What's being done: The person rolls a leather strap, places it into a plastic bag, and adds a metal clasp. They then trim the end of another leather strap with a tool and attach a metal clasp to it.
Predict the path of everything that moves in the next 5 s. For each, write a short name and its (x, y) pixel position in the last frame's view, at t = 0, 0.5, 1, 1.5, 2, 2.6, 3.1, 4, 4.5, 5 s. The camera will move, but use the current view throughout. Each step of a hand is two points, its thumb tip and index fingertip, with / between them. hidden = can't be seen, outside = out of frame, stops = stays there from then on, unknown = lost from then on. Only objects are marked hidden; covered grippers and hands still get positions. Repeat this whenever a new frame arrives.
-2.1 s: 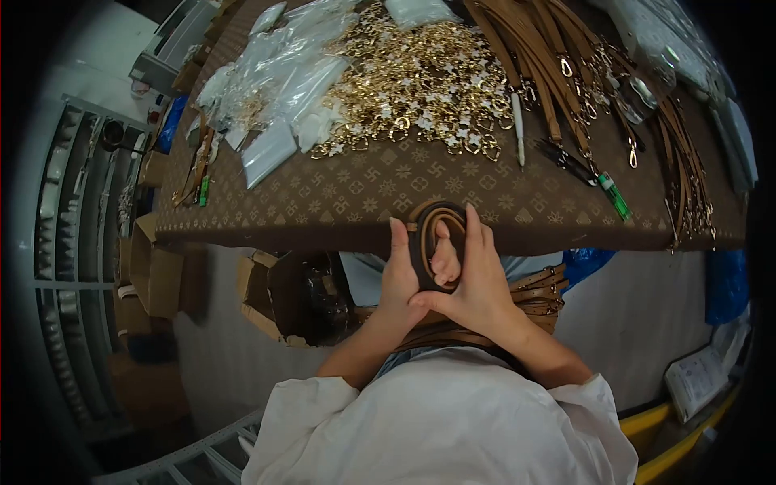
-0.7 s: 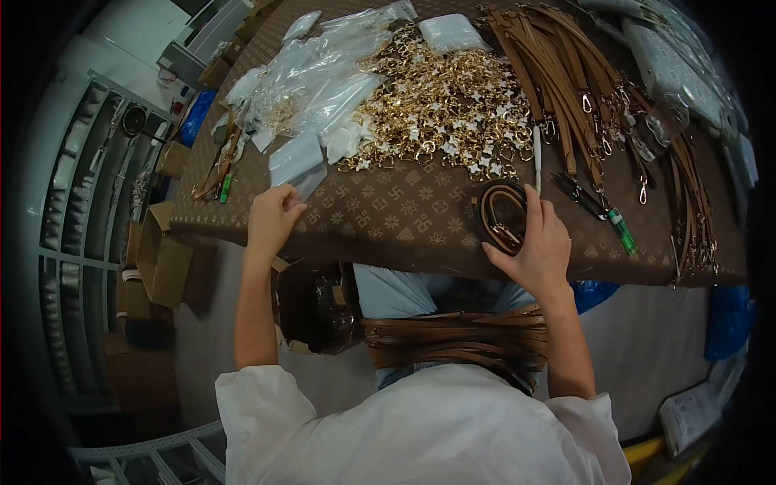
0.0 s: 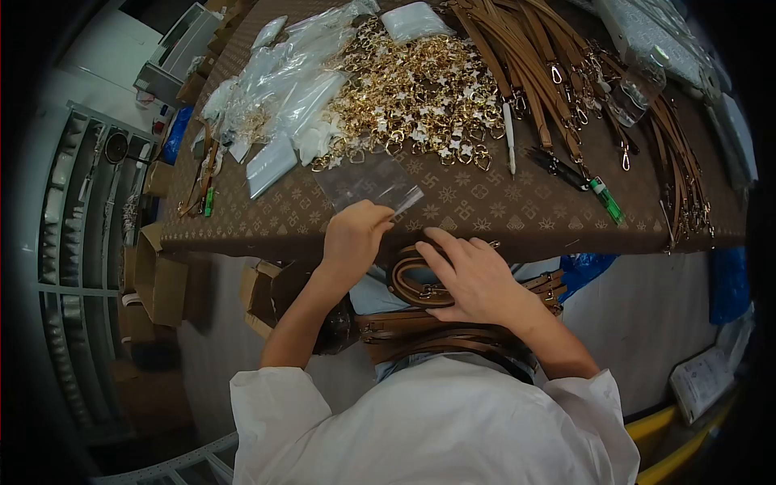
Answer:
coiled brown leather strap: (421, 278) (413, 270) (453, 240) (443, 240) (413, 261) (398, 233) (371, 203) (371, 197) (366, 191) (402, 225)
clear plastic zip bag: (369, 186) (385, 183) (398, 192) (393, 199) (354, 227) (379, 226) (382, 215) (377, 203) (370, 194) (406, 221)
gold clasp with white star charm: hidden hidden hidden hidden hidden hidden hidden (434, 190) (392, 202) (402, 221)
left hand: (385, 222)/(389, 204) (404, 226)/(405, 220) (406, 212)/(405, 209) (439, 260)/(442, 253) (391, 251)/(399, 230) (407, 244)/(412, 225) (370, 211)/(426, 220) (397, 223)/(393, 219) (398, 227)/(390, 213) (376, 247)/(383, 222)
right hand: (438, 308)/(425, 244) (431, 295)/(419, 237) (443, 280)/(473, 209) (441, 273)/(473, 208) (419, 303)/(442, 228) (432, 280)/(449, 239) (462, 204)/(459, 194) (444, 183)/(444, 182) (411, 240)/(401, 222) (457, 225)/(461, 202)

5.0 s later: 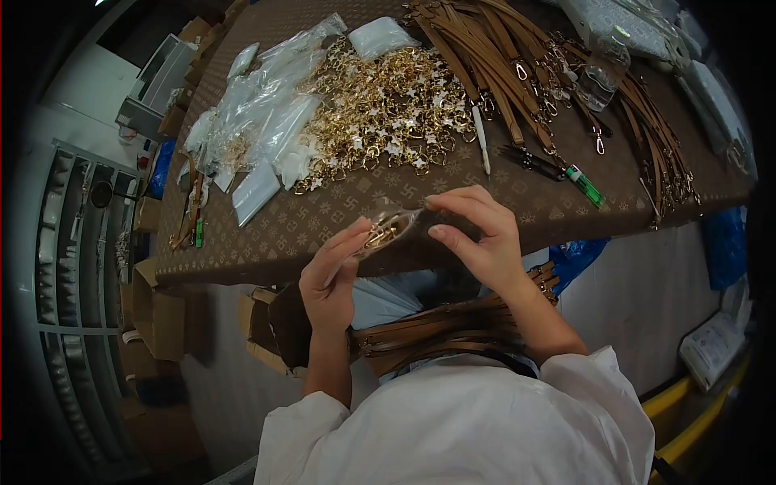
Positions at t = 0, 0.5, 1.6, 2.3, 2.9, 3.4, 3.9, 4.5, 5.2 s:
coiled brown leather strap: (382, 235) (393, 276) hidden (290, 323) hidden hidden hidden hidden hidden
clear plastic zip bag: (386, 232) (394, 275) (409, 306) (288, 324) hidden hidden hidden hidden hidden
gold clasp with white star charm: (382, 232) (397, 271) hidden hidden hidden hidden hidden hidden hidden
long brown leather strap: hidden hidden hidden hidden hidden (494, 303) (465, 329) (439, 327) (444, 247)
left hand: (360, 259)/(364, 235) (390, 277)/(385, 252) (404, 320)/(398, 315) (293, 353)/(281, 342) (407, 328)/(402, 317) (452, 331)/(463, 325) (427, 335)/(428, 338) (389, 340)/(404, 335) (423, 275)/(420, 251)
right hand: (436, 230)/(436, 207) (426, 271)/(427, 264) (423, 316)/(421, 308) (479, 313)/(477, 307) (497, 312)/(495, 307) (528, 300)/(525, 301) (511, 325)/(509, 315) (491, 308)/(496, 313) (452, 279)/(447, 277)

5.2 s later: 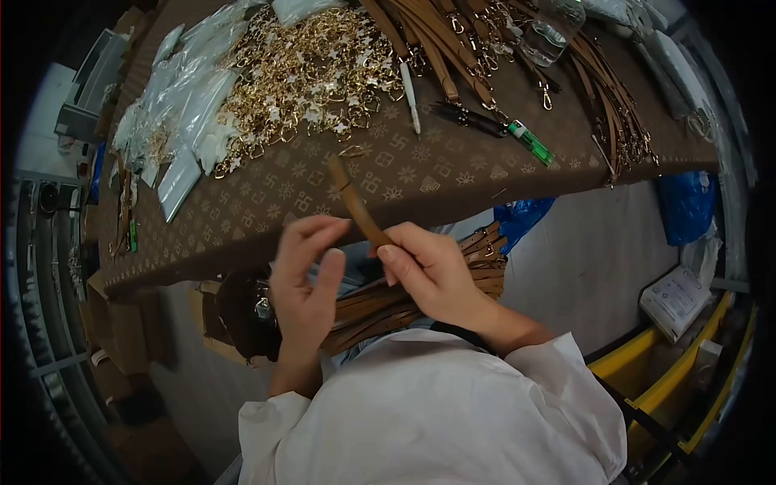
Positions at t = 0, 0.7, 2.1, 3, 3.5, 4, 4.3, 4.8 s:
long brown leather strap: (366, 221) (327, 229) (352, 245) (469, 258) (467, 225) (283, 229) (249, 216) (137, 326)
short brown leather strap: hidden hidden hidden hidden (335, 11) (285, 206) (262, 183) (141, 335)
black thread snips: (472, 119) (479, 116) (436, 170) (491, 124) stops
left hand: (346, 255)/(340, 228) (306, 251)/(339, 250) (340, 274)/(357, 259) (387, 44)/(374, 51) (310, 36)/(328, 48) (265, 247)/(299, 242) (224, 254)/(252, 262) (90, 359)/(125, 394)
right hand: (379, 257)/(374, 254) (481, 121)/(486, 129) (427, 190)/(433, 156) (507, 257)/(492, 258) (486, 231)/(481, 232) (291, 205)/(302, 187) (268, 210)/(261, 174) (207, 336)/(176, 302)

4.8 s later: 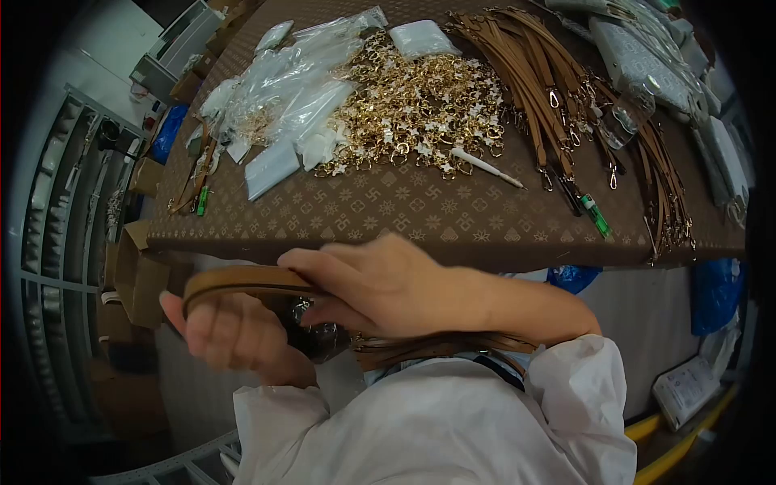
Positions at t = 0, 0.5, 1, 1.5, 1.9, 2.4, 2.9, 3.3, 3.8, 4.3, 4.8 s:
long brown leather strap: (242, 279) (392, 282) (421, 324) (364, 216) (442, 262) (335, 233) (444, 281) (431, 294) (419, 265) (461, 231) (459, 237)
short brown leather strap: (245, 289) (407, 300) (387, 269) (361, 227) (428, 261) (333, 236) (433, 282) (426, 303) (421, 265) (463, 232) (460, 238)
clear plastic zip bag: hidden hidden hidden hidden hidden hidden hidden hidden hidden (276, 160) (274, 176)
left hand: (157, 293)/(200, 341) (400, 291)/(400, 252) (418, 325)/(405, 343) (289, 186)/(353, 186) (452, 305)/(445, 253) (282, 222)/(325, 213) (466, 327)/(444, 296) (397, 265)/(432, 309) (364, 248)/(418, 251) (263, 157)/(260, 157) (268, 198)/(261, 185)
right hand: (315, 310)/(297, 270) (419, 309)/(415, 334) (422, 339)/(421, 318) (438, 287)/(445, 275) (500, 272)/(510, 265) (480, 279)/(483, 270) (491, 318)/(486, 329) (472, 287)/(466, 279) (402, 318)/(442, 230) (448, 261)/(484, 199) (452, 271)/(481, 205)

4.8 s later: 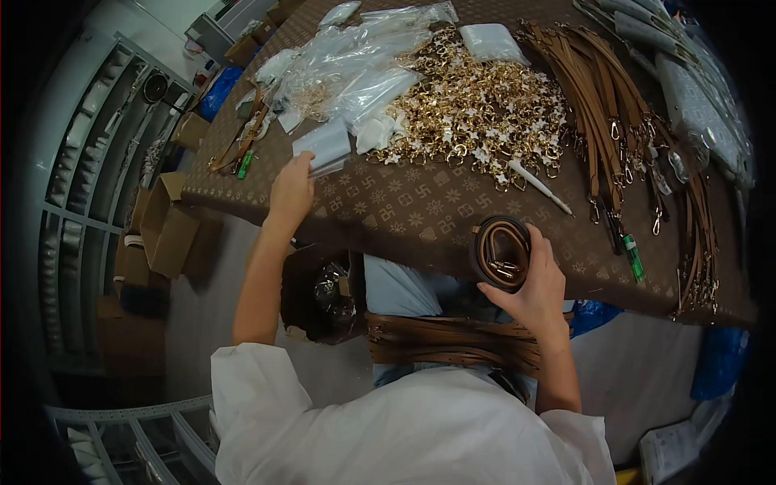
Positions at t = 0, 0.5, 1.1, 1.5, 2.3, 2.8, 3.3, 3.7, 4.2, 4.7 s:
long brown leather strap: (502, 252) (499, 266) (444, 278) (457, 284) (480, 250) (446, 257) (412, 201) stops
short brown leather strap: (503, 253) (500, 268) (445, 280) (458, 284) (480, 250) (445, 260) (409, 200) stops
white pen-shaped tool: (540, 186) (540, 186) (540, 186) (540, 186) (540, 186) (540, 186) (525, 173) (574, 153) (577, 177) (577, 177)
clear plastic zip bag: (325, 153) (372, 188) (429, 195) (452, 207) (469, 216) (428, 222) (422, 210) (424, 211) (421, 208) (417, 206)
gold clasp with white star charm: hidden hidden hidden hidden hidden hidden hidden hidden (508, 156) (457, 200)
left hand: (314, 174)/(310, 160) (394, 214)/(397, 204) (443, 236)/(443, 229) (439, 199)/(438, 200) (484, 283)/(491, 279) (424, 237)/(435, 219) (414, 216)/(448, 244) (435, 251)/(426, 251) (435, 232)/(432, 228) (423, 215)/(422, 217)
right hand: (487, 284)/(530, 225) (486, 300)/(525, 234) (455, 312)/(456, 253) (456, 320)/(473, 247) (473, 286)/(522, 228) (460, 307)/(500, 252) (521, 197)/(526, 188) (562, 163)/(572, 163) (511, 155)/(516, 151) (467, 203)/(463, 204)

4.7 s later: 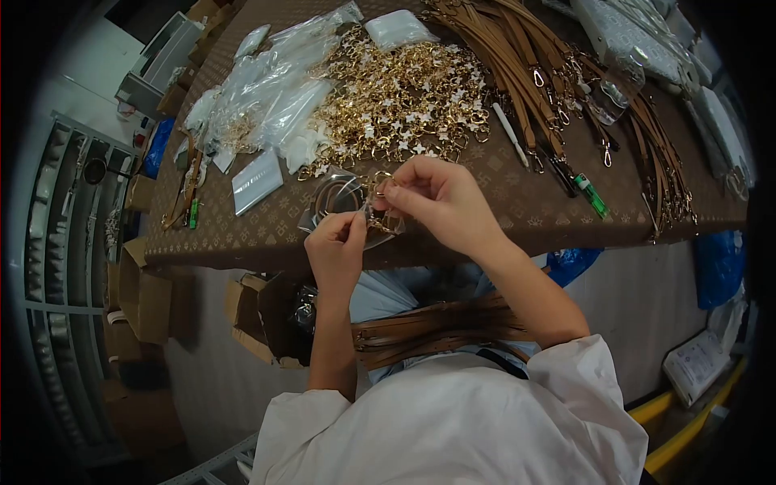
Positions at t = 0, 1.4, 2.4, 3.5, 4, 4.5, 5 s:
long brown leather strap: (343, 200) (400, 268) (421, 268) (303, 306) hidden hidden hidden
clear plastic zip bag: (352, 209) (391, 263) (422, 266) (299, 303) hidden hidden hidden
gold clasp with white star charm: (381, 192) (406, 258) (420, 267) hidden hidden hidden hidden
long brown leather strap: hidden hidden hidden (460, 337) (485, 328) (497, 326) (428, 324)
left hand: (360, 215)/(360, 217) (348, 270)/(371, 246) (390, 272)/(392, 263) (278, 325)/(273, 315) (466, 329)/(470, 321) (390, 328)/(389, 332) (404, 310)/(408, 306)
right hand: (391, 192)/(388, 194) (434, 244)/(437, 239) (447, 245)/(452, 240) (474, 334)/(476, 328) (492, 340)/(498, 328) (650, 311)/(657, 304) (451, 337)/(441, 330)

